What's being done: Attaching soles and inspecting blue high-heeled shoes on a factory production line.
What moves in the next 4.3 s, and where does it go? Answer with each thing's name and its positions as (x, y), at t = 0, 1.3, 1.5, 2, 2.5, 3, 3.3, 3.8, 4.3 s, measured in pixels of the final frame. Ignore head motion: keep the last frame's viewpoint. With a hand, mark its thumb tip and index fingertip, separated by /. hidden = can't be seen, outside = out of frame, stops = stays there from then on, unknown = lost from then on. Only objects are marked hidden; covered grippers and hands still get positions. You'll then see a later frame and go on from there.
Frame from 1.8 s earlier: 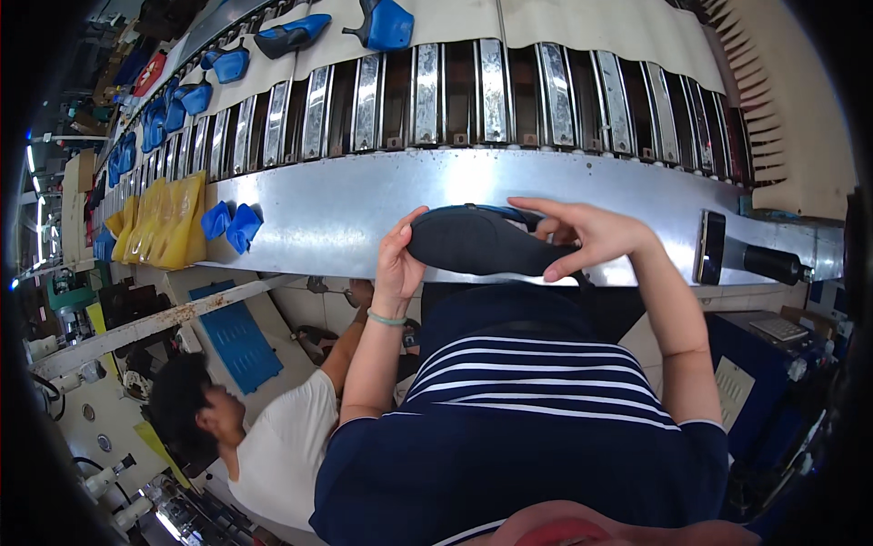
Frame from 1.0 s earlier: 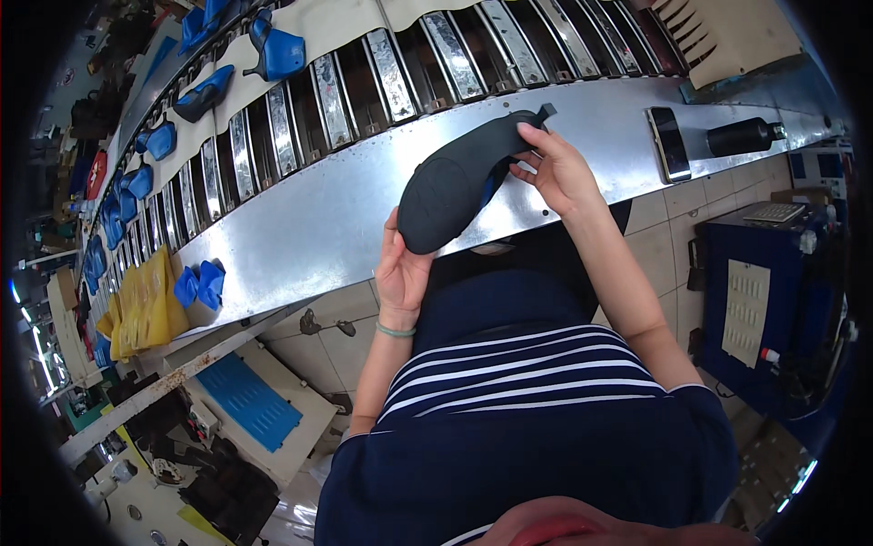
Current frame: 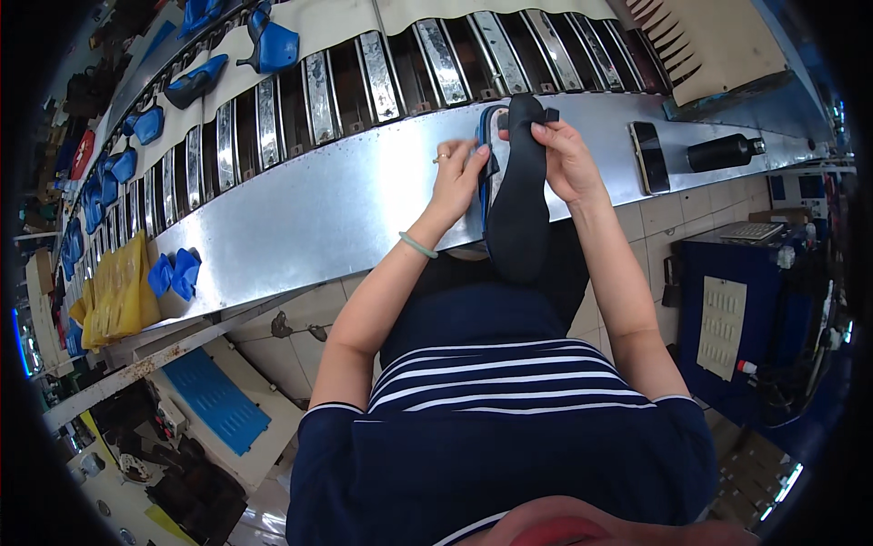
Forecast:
black high-heel sole: (521, 191) (479, 161) (480, 162) (476, 163) (478, 162) (481, 161) (484, 162) stops
blue shoe last with black strapped upper: (488, 171) (461, 155) (461, 154) (458, 152) (458, 151) (461, 149) (463, 149) stops
left hand: (482, 148)/(476, 133) (436, 81)/(480, 115) (435, 82)/(480, 117) (435, 83)/(479, 117) (438, 82)/(482, 118) (442, 80)/(486, 116) (444, 81)/(487, 117) stops
right hand: (533, 129)/(517, 113) (475, 155)/(492, 137) (473, 155)/(487, 133) (470, 155)/(481, 129) (471, 153)/(483, 129) (475, 151)/(488, 129) (477, 152)/(491, 129) (483, 150)/(495, 129) (485, 148)/(497, 126)

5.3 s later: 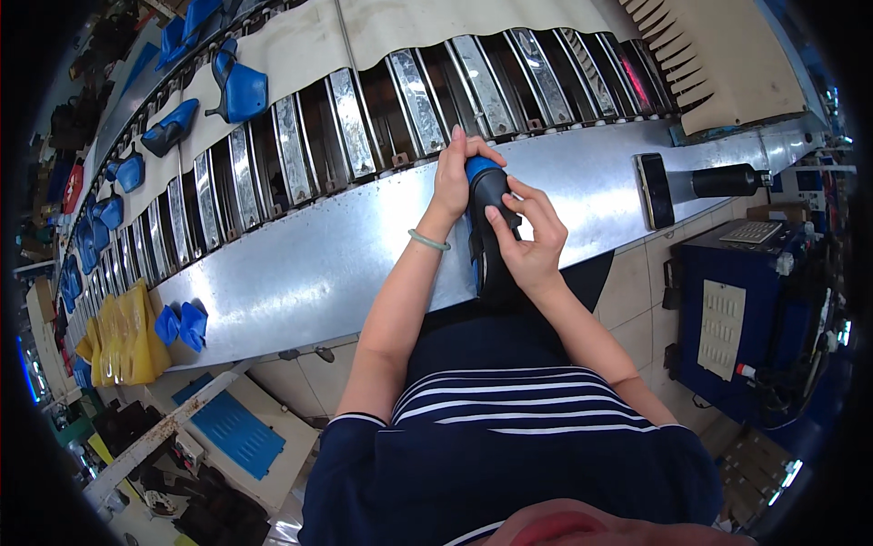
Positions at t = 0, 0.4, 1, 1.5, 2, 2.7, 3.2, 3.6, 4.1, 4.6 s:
black high-heel sole: (492, 235) (507, 234) (509, 237) (510, 231) (496, 232) (490, 236) (492, 240) (491, 239) (493, 237) (496, 232)
blue shoe last with black strapped upper: (475, 216) (481, 221) (482, 224) (487, 223) (475, 225) (475, 179) (496, 196) (499, 200) (502, 198) (508, 197)
left hand: (453, 128)/(498, 166) (470, 194)/(469, 161) (490, 203)/(478, 171) (494, 186)/(493, 148) (470, 200)/(474, 160) (455, 203)/(451, 154) (458, 200)/(457, 156) (461, 200)/(450, 149) (467, 199)/(453, 148) (470, 197)/(468, 154)
right hand: (493, 210)/(508, 204) (505, 199)/(518, 193) (509, 194)/(520, 189) (508, 194)/(519, 190) (494, 213)/(506, 193) (501, 229)/(502, 205) (509, 227)/(507, 224) (506, 237)/(510, 241) (508, 236)/(513, 240) (510, 236)/(512, 209)

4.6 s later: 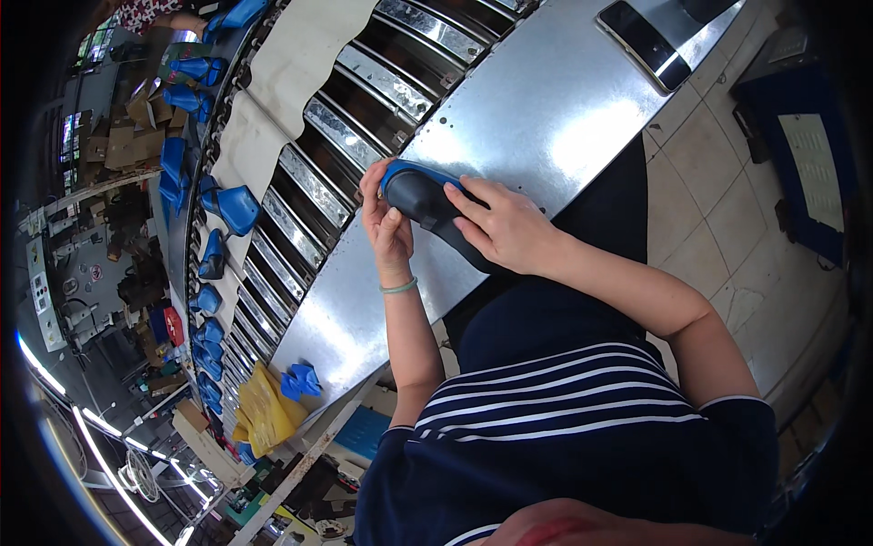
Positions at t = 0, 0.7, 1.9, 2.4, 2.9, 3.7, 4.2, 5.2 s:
black high-heel sole: (447, 222) (471, 196) (490, 170) (489, 170) (489, 169) (478, 175) (483, 165) (493, 168)
blue shoe last with black strapped upper: (442, 182) (449, 202) (456, 176) (456, 177) (456, 176) (450, 185) (455, 180) (473, 186)
left hand: (397, 211)/(386, 165) (417, 172)/(407, 132) (430, 146)/(412, 116) (445, 163)/(410, 122) (448, 162)/(412, 126) (431, 162)/(407, 140) (436, 158)/(410, 137) (433, 170)/(403, 132)
right hand: (463, 219)/(450, 191) (459, 191)/(461, 160) (460, 163)/(475, 137) (459, 165)/(474, 136) (463, 165)/(475, 144) (456, 174)/(482, 150) (453, 173)/(477, 141) (517, 130)/(502, 140)

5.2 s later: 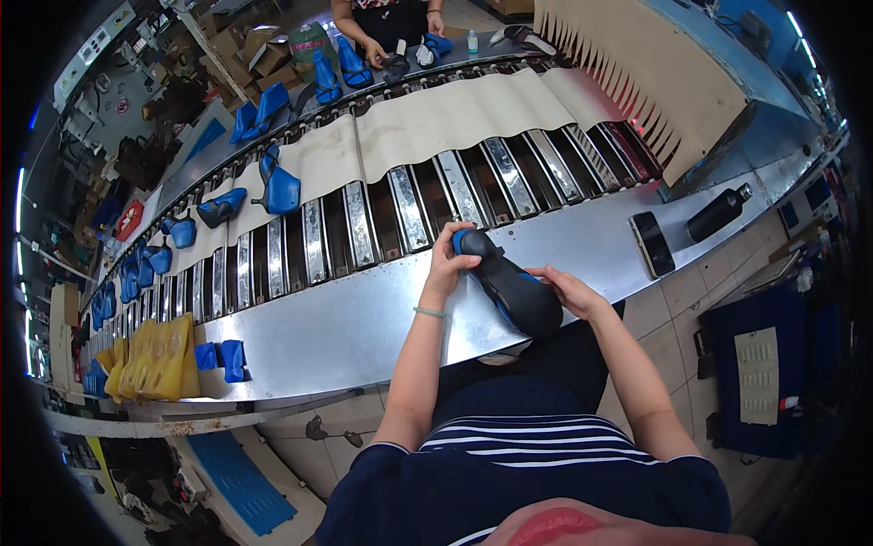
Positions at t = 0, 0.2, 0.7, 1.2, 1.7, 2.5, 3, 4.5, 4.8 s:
black high-heel sole: (511, 284) (496, 284) (465, 301) (474, 292) (477, 289) (505, 273) (516, 269) (525, 265) (526, 265)
blue shoe last with black strapped upper: (491, 289) (512, 278) (474, 264) (486, 261) (489, 260) (521, 265) (492, 261) (498, 250) (499, 250)
left hand: (476, 262)/(469, 227) (464, 250)/(464, 213) (435, 286)/(455, 270) (447, 286)/(455, 266) (454, 285)/(455, 264) (481, 283)/(479, 251) (519, 310)/(491, 254) (522, 299)/(497, 257) (522, 299)/(497, 257)
right hand: (541, 266)/(522, 273) (524, 257)/(498, 272) (502, 269)/(488, 265) (498, 302)/(501, 292) (498, 313)/(506, 293) (522, 284)/(527, 277) (528, 280)/(535, 270) stops

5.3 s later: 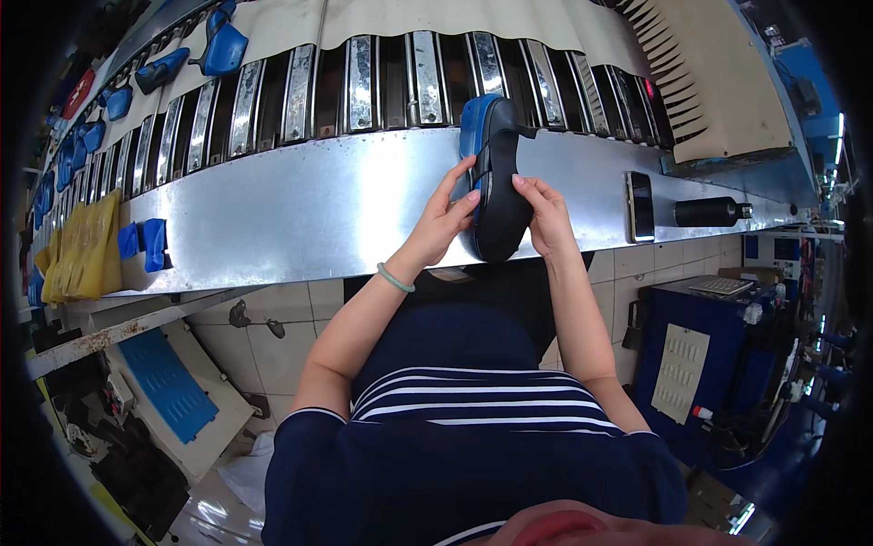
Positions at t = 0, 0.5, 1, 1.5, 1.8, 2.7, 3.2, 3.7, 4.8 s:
black high-heel sole: (503, 182) (489, 182) (470, 183) (449, 185) (450, 184) (501, 166) (504, 169) (481, 168) (488, 166)
blue shoe last with black strapped upper: (475, 153) (463, 156) (492, 185) (469, 154) (467, 141) (478, 142) (477, 148) (501, 170) (507, 166)
left hand: (479, 200)/(472, 162) (460, 149)/(452, 129) (436, 127)/(447, 111) (402, 139)/(436, 133) (407, 139)/(434, 133) (495, 134)/(477, 91) (502, 133)/(476, 96) (479, 134)/(460, 99) (480, 100)/(475, 92)
right hand: (517, 178)/(514, 186) (510, 173)/(508, 163) (489, 149)/(484, 115) (459, 161)/(473, 115) (455, 150)/(473, 113) (505, 132)/(501, 111) (511, 133)/(505, 113) (488, 139)/(492, 111) (491, 103)/(487, 92)

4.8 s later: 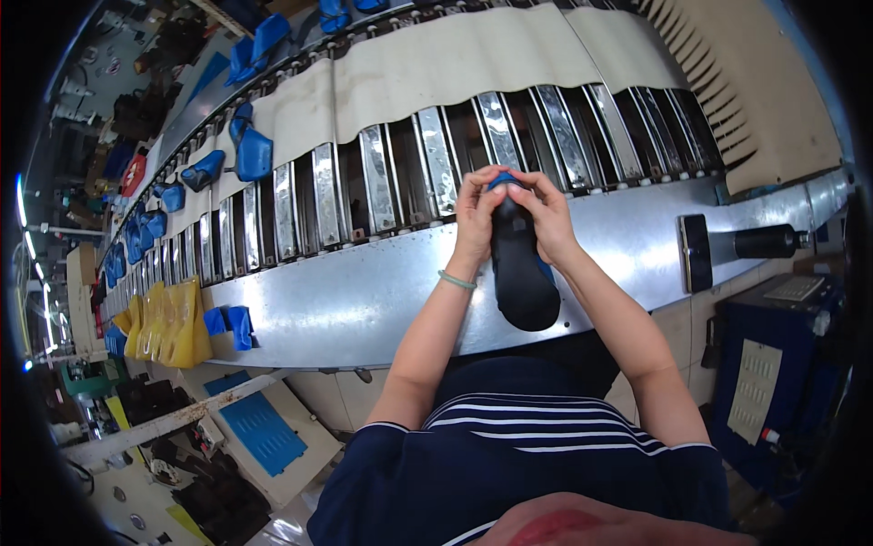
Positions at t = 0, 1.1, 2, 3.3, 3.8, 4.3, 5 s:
black high-heel sole: (520, 259) (524, 255) (553, 259) stops
blue shoe last with black strapped upper: (539, 257) (496, 232) (525, 239) (527, 235) stops
left hand: (503, 190)/(498, 179) (502, 254)/(495, 216) (530, 282)/(523, 237) (538, 285)/(530, 237) (539, 285)/(532, 237) (540, 283)/(533, 237) (541, 271)/(537, 239)
right hand: (515, 190)/(510, 175) (540, 261)/(545, 260) (548, 271)/(565, 258) (555, 261)/(565, 254) (552, 261)/(562, 249) (553, 259)/(565, 251) (561, 243)/(562, 247)

